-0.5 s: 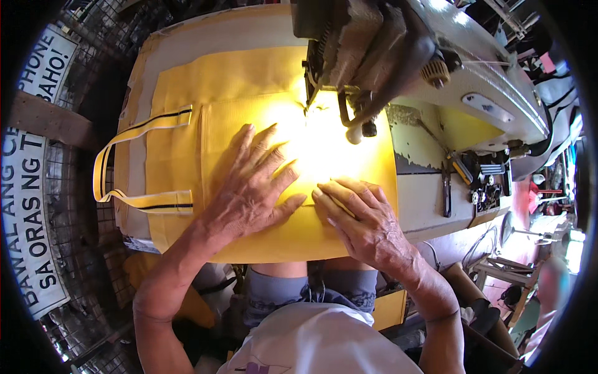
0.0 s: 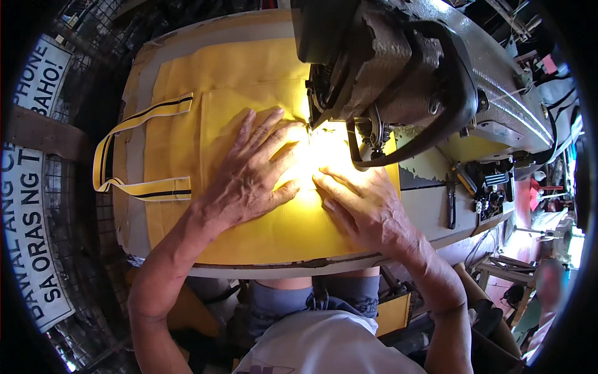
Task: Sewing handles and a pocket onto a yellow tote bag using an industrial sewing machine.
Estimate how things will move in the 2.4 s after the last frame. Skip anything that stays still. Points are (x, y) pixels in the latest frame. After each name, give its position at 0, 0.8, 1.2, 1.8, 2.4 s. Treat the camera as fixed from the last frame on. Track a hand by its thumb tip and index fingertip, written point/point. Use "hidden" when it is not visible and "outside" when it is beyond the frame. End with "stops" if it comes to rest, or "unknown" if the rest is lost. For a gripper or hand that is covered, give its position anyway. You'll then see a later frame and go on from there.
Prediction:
left hand: (298, 181)/(300, 147) (300, 180)/(304, 157) (297, 181)/(302, 156) (303, 184)/(299, 152) (295, 183)/(299, 162)
right hand: (330, 204)/(321, 178) (327, 196)/(330, 187) (561, 136)/(564, 114) (372, 206)/(367, 198) (322, 187)/(323, 171)

